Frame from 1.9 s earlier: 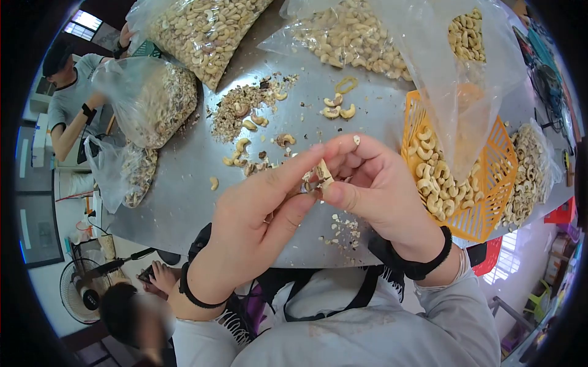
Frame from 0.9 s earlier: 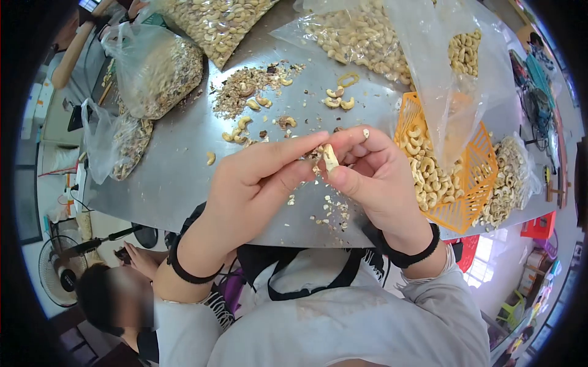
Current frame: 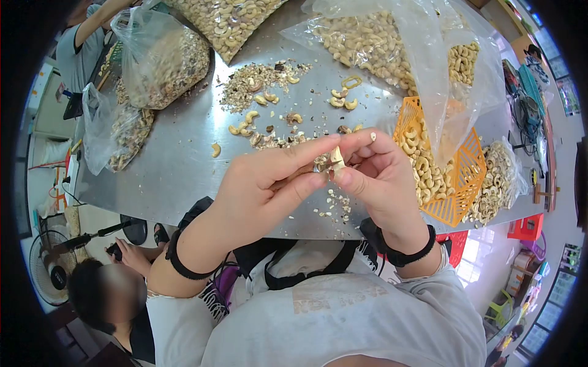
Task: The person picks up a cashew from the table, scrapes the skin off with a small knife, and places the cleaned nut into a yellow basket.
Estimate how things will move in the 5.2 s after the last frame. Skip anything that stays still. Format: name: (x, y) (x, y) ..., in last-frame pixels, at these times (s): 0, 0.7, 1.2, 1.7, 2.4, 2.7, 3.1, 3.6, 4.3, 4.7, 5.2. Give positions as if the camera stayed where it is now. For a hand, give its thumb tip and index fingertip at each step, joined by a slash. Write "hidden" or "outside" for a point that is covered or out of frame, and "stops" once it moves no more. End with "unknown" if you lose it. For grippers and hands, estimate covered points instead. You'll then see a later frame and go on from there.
cashew nut: (337, 161) (322, 165) (323, 165) (335, 177) (339, 181) (335, 180) (336, 183) (331, 193) stops
small peeling knife: (321, 165) (294, 147) (279, 155) (309, 184) (306, 187) (309, 189) (312, 193) hidden hidden (303, 191) (306, 201)
left hand: (311, 181)/(327, 143) (307, 153)/(312, 147) (300, 161)/(302, 151) (309, 192)/(323, 152) (308, 198)/(321, 162) (304, 200)/(321, 160) (306, 204)/(327, 165) (304, 208)/(324, 180) (305, 207)/(321, 179) (304, 199)/(315, 162) (306, 212)/(324, 174)
right hand: (341, 175)/(341, 146) (317, 176)/(324, 150) (323, 179)/(327, 156) (326, 193)/(331, 174) (324, 196)/(335, 179) (323, 199)/(330, 178) (322, 203)/(329, 181) (318, 215)/(323, 191) (317, 214)/(323, 191) (315, 213)/(333, 194) (315, 214)/(338, 196)

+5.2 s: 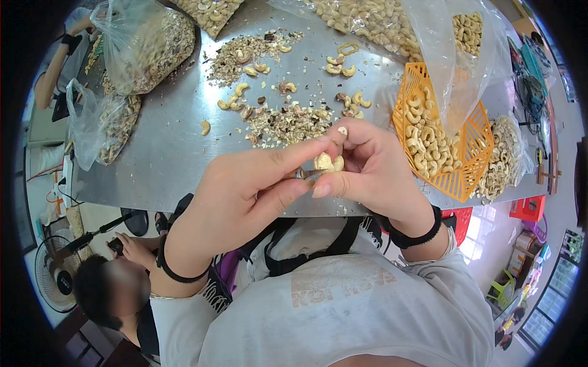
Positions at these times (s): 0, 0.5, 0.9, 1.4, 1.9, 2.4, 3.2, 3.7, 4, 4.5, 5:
cashew nut: (328, 163) (328, 165) (332, 172) (436, 117) (449, 137) hidden hidden hidden hidden hidden hidden
cashew nut: (334, 70) (334, 70) (334, 70) (334, 70) (334, 70) (334, 70) (379, 119) (370, 182) (369, 185) (367, 195) (350, 191)
small peeling knife: (301, 173) (304, 160) (300, 135) (296, 106) (292, 81) (301, 79) (342, 112) (332, 173) (334, 193) stops
left hand: (302, 187)/(321, 141) (291, 176)/(309, 142) (301, 187)/(318, 154) (239, 116)/(257, 101) (301, 86)/(313, 75) (311, 87)/(315, 77) (353, 127)/(349, 110) (336, 193)/(348, 154) (328, 201)/(351, 157) (326, 209)/(351, 167) (308, 179)/(340, 157)
right hand: (312, 189)/(339, 167) (314, 190)/(340, 168) (319, 192)/(342, 173) (431, 125)/(433, 114) (459, 136)/(450, 131) (464, 137)/(465, 122) (393, 162)/(386, 135) (364, 187)/(346, 158) (358, 205)/(351, 159) (353, 215)/(354, 177) (334, 208)/(339, 171)

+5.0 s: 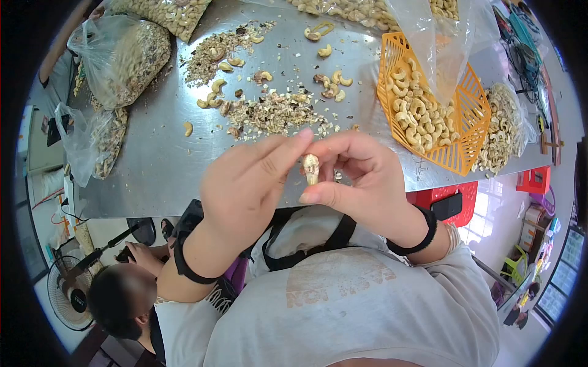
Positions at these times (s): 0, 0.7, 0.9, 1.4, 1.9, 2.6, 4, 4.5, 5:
cashew nut: (311, 169) (318, 172) (312, 174) (314, 166) (312, 170) (311, 159) (313, 149) (308, 148) (308, 147)
left hand: (280, 164)/(305, 135) (299, 192)/(320, 147) (284, 175)/(312, 146) (290, 188)/(307, 143) (287, 182)/(307, 151) (285, 171)/(308, 142) (299, 176)/(302, 131) (285, 171)/(291, 135) (288, 177)/(297, 133)
right hand: (307, 192)/(310, 151) (308, 199)/(316, 164) (302, 198)/(311, 161) (309, 193)/(312, 150) (299, 193)/(308, 155) (298, 182)/(306, 148) (321, 151)/(304, 133) stops

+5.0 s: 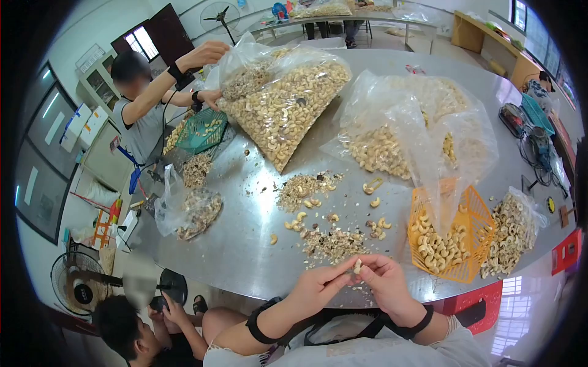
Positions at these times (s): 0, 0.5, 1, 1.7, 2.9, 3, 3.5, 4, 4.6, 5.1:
right hand: (362, 268)/(356, 260) (363, 268)/(357, 260) (364, 269)/(358, 261) (365, 269)/(359, 261) (358, 271)/(353, 263) (357, 273)/(354, 262) (357, 274)/(352, 262) (355, 277)/(352, 263) (355, 277)/(352, 263) (354, 283)/(355, 263)

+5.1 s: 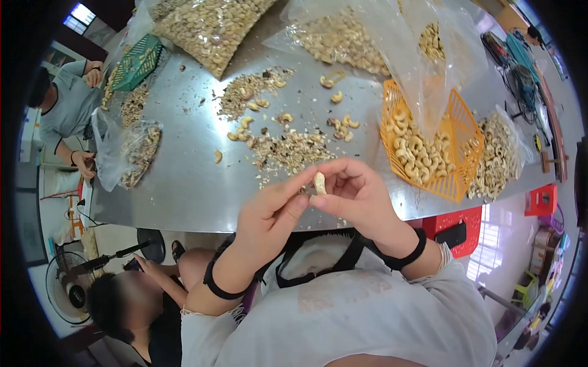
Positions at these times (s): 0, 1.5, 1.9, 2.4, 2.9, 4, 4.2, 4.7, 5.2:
cashew nut: (320, 183) (322, 190) (325, 190) (322, 194) (322, 194) (315, 188) (315, 191) (314, 194) (316, 204)
small peeling knife: (304, 190) (308, 198) (304, 200) (305, 206) hidden (303, 195) stops
left hand: (301, 203)/(308, 171) (301, 207)/(312, 183) (300, 210)/(309, 180) (302, 216)/(311, 182) (302, 205)/(316, 182) (301, 206)/(305, 175) (299, 211)/(306, 177) (297, 208)/(307, 182) (300, 213)/(312, 192)
right hand: (317, 201)/(316, 172) (317, 206)/(313, 183) (316, 209)/(316, 174) (316, 213)/(322, 181) (312, 211)/(319, 182) (309, 209)/(311, 177) (309, 211)/(311, 179) (309, 213)/(313, 188) (311, 223)/(316, 197)

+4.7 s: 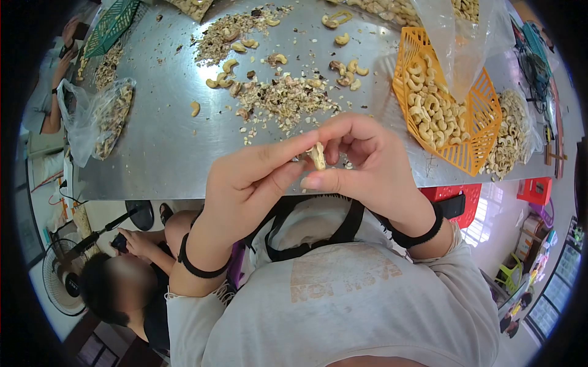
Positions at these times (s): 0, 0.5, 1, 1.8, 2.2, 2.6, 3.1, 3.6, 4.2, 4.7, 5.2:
cashew nut: (317, 156) (318, 168) (323, 157) (320, 160) (328, 144) (326, 148) (326, 140) (327, 138) (323, 134) (327, 123) (323, 127)
small peeling knife: (299, 159) (302, 162) (305, 166) (301, 159) (308, 158) (310, 155) (312, 150) (314, 146) (310, 137) (297, 142) (307, 144)
left hand: (293, 173)/(308, 137) (297, 180)/(314, 152) (302, 180)/(311, 134) (295, 174)/(311, 135) (305, 172)/(311, 127) (303, 169)/(317, 129) (306, 162)/(312, 126) (308, 159)/(312, 122) (304, 154)/(307, 118) (299, 149)/(298, 109) (309, 158)/(311, 114)
right hand: (311, 182)/(316, 146) (312, 195)/(319, 159) (317, 181)/(322, 146) (311, 189)/(322, 150) (320, 173)/(322, 125) (314, 174)/(322, 127) (318, 164)/(326, 122) (316, 162)/(327, 117) (320, 157)/(323, 116) (337, 127)/(328, 116) (330, 133)/(326, 120)

